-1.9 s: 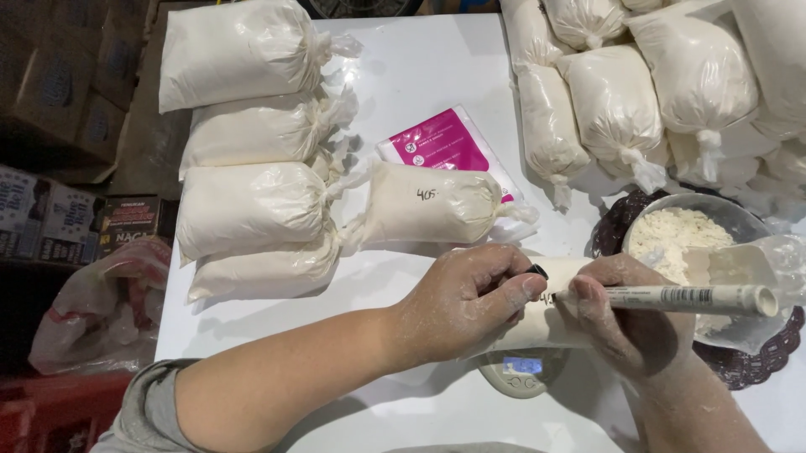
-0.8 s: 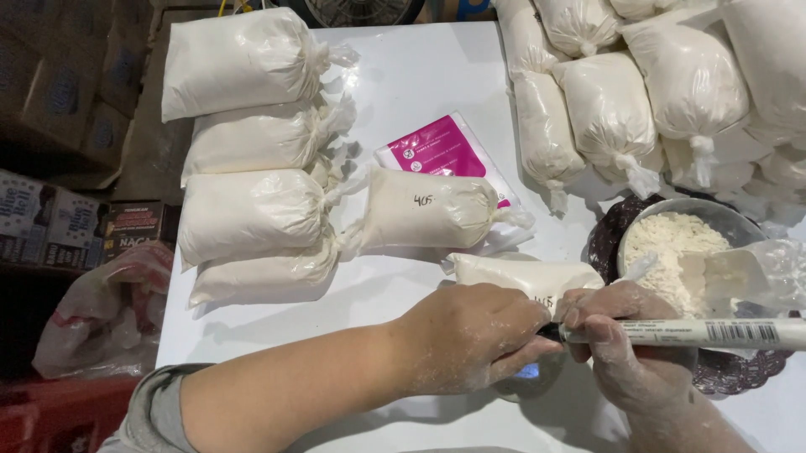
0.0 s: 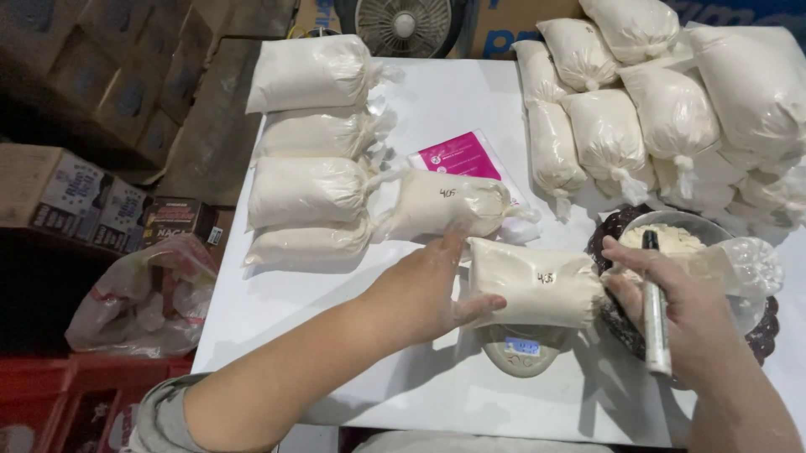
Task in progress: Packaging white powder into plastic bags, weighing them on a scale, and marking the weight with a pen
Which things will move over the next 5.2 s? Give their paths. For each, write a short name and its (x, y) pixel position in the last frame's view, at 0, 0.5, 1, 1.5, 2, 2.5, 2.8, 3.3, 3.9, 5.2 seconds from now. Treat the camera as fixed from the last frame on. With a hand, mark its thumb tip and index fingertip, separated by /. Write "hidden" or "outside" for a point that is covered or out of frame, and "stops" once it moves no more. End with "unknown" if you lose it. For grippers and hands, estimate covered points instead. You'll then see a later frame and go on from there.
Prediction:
white marker pen: (655, 308) (560, 332) (361, 311) (487, 230) (491, 217) (509, 226) (401, 275) (355, 293) (374, 192) (665, 319)
black marker cap: (650, 242) (556, 264) (368, 254) (478, 167) (497, 171) (514, 168) (393, 194) (347, 228) hidden (649, 256)
powder bag marked 405: (534, 287) (489, 289) (297, 302) (292, 328) stops
powder bag marked 405: (451, 205) (451, 205) (451, 205) (451, 205) (457, 208) (455, 211) (338, 253) (304, 280) (294, 282) (294, 282)
powder bag marked 403: (309, 191) (309, 191) (309, 191) (309, 191) (309, 191) (309, 191) (309, 191) (309, 191) (308, 194) (527, 288)
left hand: (496, 307)/(478, 220) (418, 337)/(425, 269) (230, 353)/(217, 320) (331, 333)/(310, 294) (425, 226)/(442, 186) (404, 246)/(431, 192) (269, 322)/(283, 221) (261, 353)/(256, 237) (245, 196)/(240, 199) (504, 300)/(472, 227)
right hand: (613, 285)/(606, 252) (547, 335)/(530, 283) (378, 303)/(350, 283) (451, 202)/(462, 194) (454, 261)/(476, 179) (462, 271)/(483, 183) (358, 321)/(374, 225) (321, 335)/(344, 263) (333, 202)/(357, 179) (609, 303)/(623, 283)

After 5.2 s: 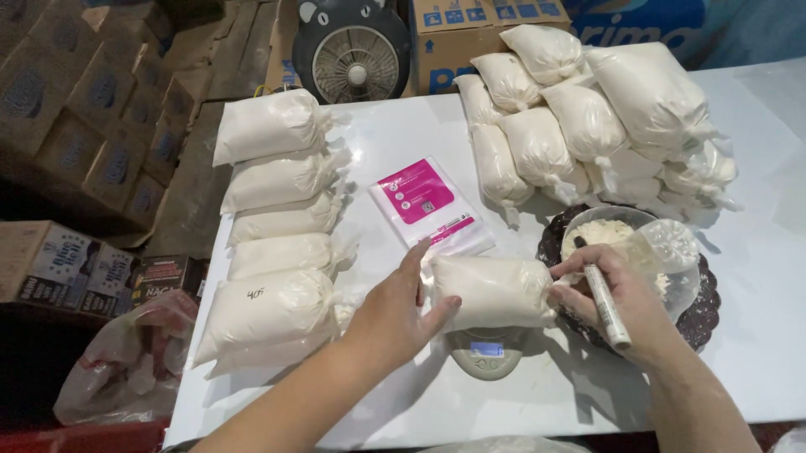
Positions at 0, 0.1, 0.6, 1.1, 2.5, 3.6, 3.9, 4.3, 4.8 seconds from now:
white marker pen: (603, 299) (632, 296) (567, 330) (600, 240) (565, 263) (570, 261) (569, 287) (551, 341) (564, 364)
black marker cap: (581, 244) (615, 229) (483, 349) (479, 336) (478, 343) (478, 337) (475, 331) (469, 341) (473, 362)
left hand: (455, 300)/(424, 240) (463, 313)/(444, 260) (489, 361)/(474, 365) (484, 344)/(460, 334) (485, 354)/(467, 337) (478, 341)/(465, 331) (475, 340)/(468, 323) (467, 344)/(459, 341) (470, 371)/(463, 370)
right hand: (554, 292)/(564, 272) (587, 274)/(586, 259) (517, 329)/(513, 349) (548, 241)/(546, 219) (516, 258)/(517, 274) (520, 252)/(519, 275) (545, 279)/(533, 310) (497, 329)/(485, 343) (500, 346)/(488, 364)

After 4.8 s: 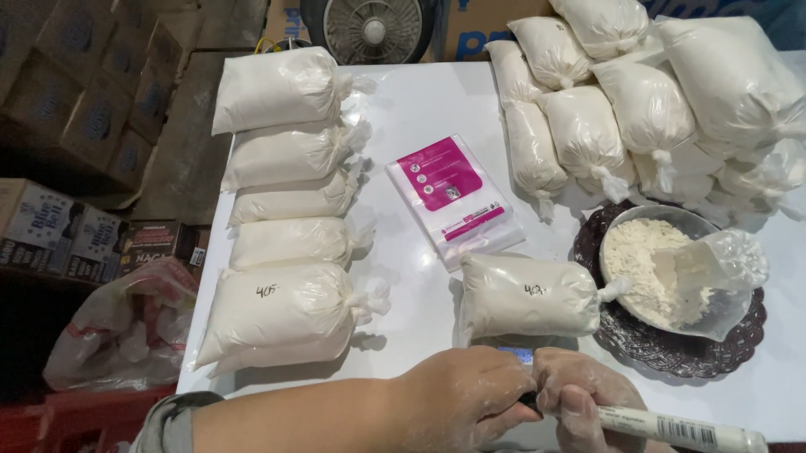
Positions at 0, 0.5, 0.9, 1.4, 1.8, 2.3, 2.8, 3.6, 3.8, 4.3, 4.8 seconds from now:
white marker pen: (655, 425) (534, 284) (333, 217) (357, 201) (518, 135) (474, 190) (338, 237) (317, 238) (318, 233) (610, 176) (609, 305)
black marker cap: (529, 400) (468, 326) hidden hidden hidden hidden hidden hidden hidden hidden hidden
powder bag marked 405: (277, 308) (277, 308) (277, 308) (277, 308) (277, 308) (277, 308) (282, 287) (285, 264) (290, 263) (290, 249) (290, 249)
powder bag marked 404: (290, 242) (284, 244) (279, 245) (304, 232) (436, 184) (482, 229) stops
left hand: (530, 416)/(512, 404) (334, 294)/(329, 240) (217, 241)/(223, 258) (246, 229)/(254, 219) (383, 166)/(388, 184) (323, 174)/(347, 193) (217, 262)/(229, 255) (224, 237)/(229, 254) (219, 237)/(235, 247) (439, 351)/(449, 286) (501, 332)/(461, 262)
right hand: (573, 395)/(549, 406) (461, 295)/(458, 316) (355, 244)/(354, 231) (386, 227)/(377, 227) (522, 180)/(520, 180) (496, 225)/(479, 199) (353, 291)/(355, 270) (337, 254)/(341, 244) (337, 260)/(344, 252) (582, 214)/(564, 173) (584, 353)/(571, 274)

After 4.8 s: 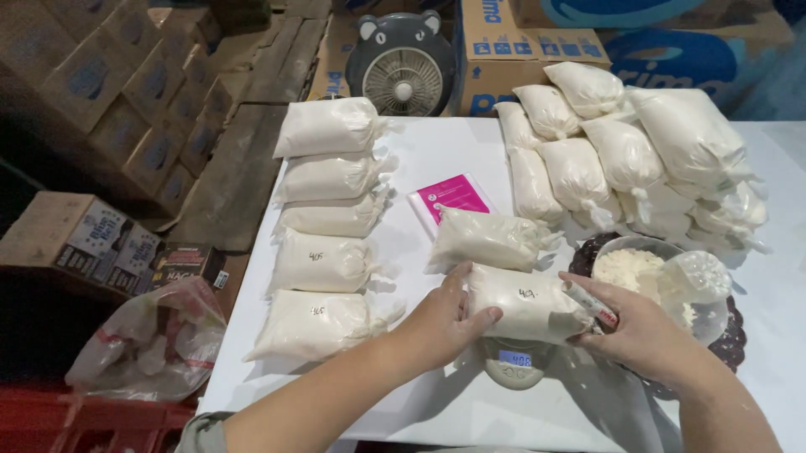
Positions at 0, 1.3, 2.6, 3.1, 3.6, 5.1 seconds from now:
white marker pen: (589, 303) (554, 224) (692, 339) (642, 316) (632, 249) (603, 284)
black marker cap: hidden hidden (592, 331) (550, 339) (531, 356) (520, 344)
powder bag marked 403: (526, 306) (313, 284) stops
powder bag marked 404: (491, 240) (489, 242) (523, 299) stops
left hand: (496, 312)/(465, 263) (476, 244)/(448, 221) (551, 345)/(554, 297) (563, 347)/(539, 358) (538, 367)/(515, 350) (527, 352)/(504, 342)
right hand: (568, 343)/(558, 279) (550, 246)/(555, 223) (674, 311)/(611, 312) (608, 303)/(576, 327) (574, 256)/(571, 237) (553, 276)/(551, 285)

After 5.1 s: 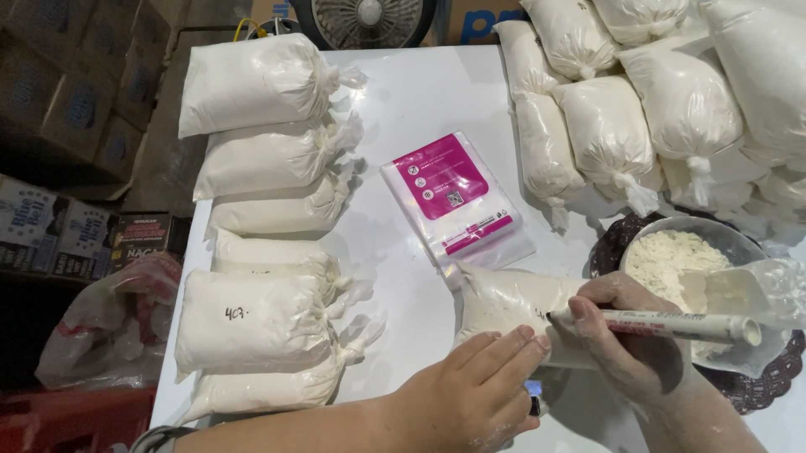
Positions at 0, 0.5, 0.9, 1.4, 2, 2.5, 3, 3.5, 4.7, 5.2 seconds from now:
white marker pen: (655, 323) (656, 322) (659, 321) (706, 327) (681, 441) (796, 444) (649, 321) (637, 336) (319, 39) (564, 94)
powder bag marked 404: (526, 316) (526, 316) (526, 316) (526, 316) (526, 316) (546, 325) (544, 313) (503, 309) (254, 245) (254, 245)
tied bag of white powder: (252, 84) (252, 84) (252, 84) (252, 84) (252, 84) (252, 84) (252, 84) (252, 84) (261, 82) (389, 132)
left hand: (544, 421)/(511, 397) (545, 421)/(509, 396) (545, 422)/(508, 397) (541, 413)/(522, 395) (540, 428)/(508, 396) (554, 428)/(516, 322) (507, 390)/(492, 319) (393, 339)/(405, 282) (199, 73)/(225, 98) (248, 175)/(300, 174)
right hand: (580, 307)/(576, 313) (583, 304)/(576, 313) (584, 304)/(582, 322) (654, 322)/(621, 329) (585, 416)/(551, 421) (696, 349)/(644, 351) (643, 351)/(620, 345) (581, 390)/(560, 286) (284, 56)/(315, 66) (491, 120)/(527, 152)

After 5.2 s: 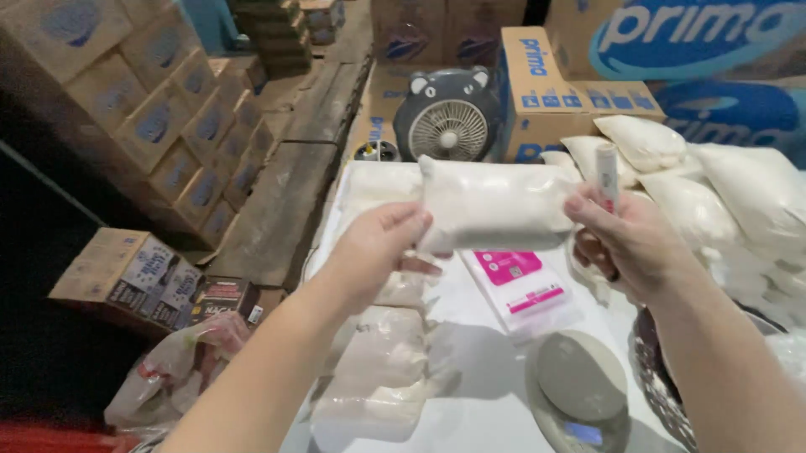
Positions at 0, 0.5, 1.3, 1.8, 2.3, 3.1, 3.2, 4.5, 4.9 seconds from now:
white marker pen: (607, 189) (681, 359) (775, 436) (757, 335) (694, 362) (715, 371) (691, 373) (707, 385) (713, 382)
black marker cap: hidden hidden (651, 440) (624, 424) (615, 428) (610, 429) stops
tied bag of white powder: (500, 205) (592, 368) stops
left hand: (430, 218)/(448, 224) (547, 389)/(561, 387) outside (631, 437)/(606, 420) (623, 438)/(594, 419) (619, 436)/(591, 419) stops
right hand: (565, 200)/(586, 220) (659, 368)/(651, 364) (704, 412)/(664, 428) (677, 332)/(677, 312) (634, 348)/(630, 353) (650, 348)/(646, 337) (632, 349)/(634, 339) (640, 362)/(633, 366) (645, 353)/(638, 367)

